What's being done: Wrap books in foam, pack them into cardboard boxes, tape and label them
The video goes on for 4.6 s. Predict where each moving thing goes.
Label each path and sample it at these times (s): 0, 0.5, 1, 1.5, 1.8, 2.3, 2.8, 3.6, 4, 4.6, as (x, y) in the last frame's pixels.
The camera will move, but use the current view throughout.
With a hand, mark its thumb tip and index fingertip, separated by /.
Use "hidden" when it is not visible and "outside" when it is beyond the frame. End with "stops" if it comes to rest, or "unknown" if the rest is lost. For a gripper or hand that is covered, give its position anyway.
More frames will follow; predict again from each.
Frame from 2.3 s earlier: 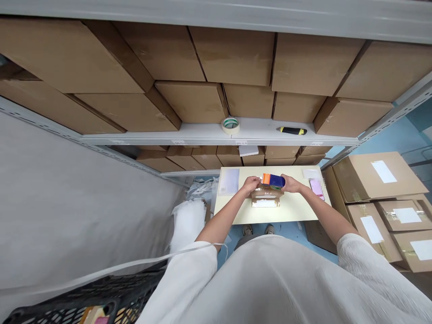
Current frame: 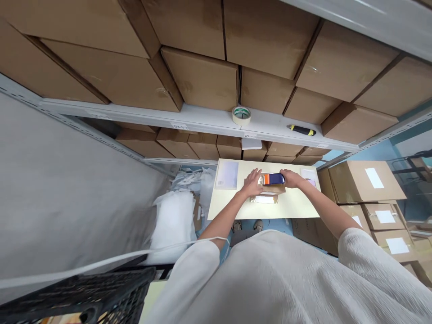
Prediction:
blue and orange tape dispenser: (273, 179) (281, 181) (305, 184) (299, 185) (292, 184) (290, 182) (288, 183) (293, 183) (297, 186) (303, 188)
small taped cardboard box: (265, 191) (268, 188) (270, 187) (269, 186) (270, 186) (269, 185) (269, 186) (270, 187) (271, 186) (270, 181)
left hand: (261, 189)/(260, 171) (263, 192)/(263, 172) (261, 192)/(262, 172) (260, 193)/(261, 172) (261, 193)/(262, 172) (261, 193)/(262, 173) (261, 193)/(262, 173) (261, 194)/(263, 173) (264, 192)/(260, 172) (259, 169)/(251, 165)
right hand: (283, 184)/(281, 178) (291, 186)/(286, 179) (315, 189)/(309, 184) (307, 190)/(301, 184) (298, 189)/(292, 181) (296, 187)/(292, 181) (291, 187)/(289, 180) (294, 185)/(298, 185) (298, 194)/(298, 190) (286, 174)/(288, 168)

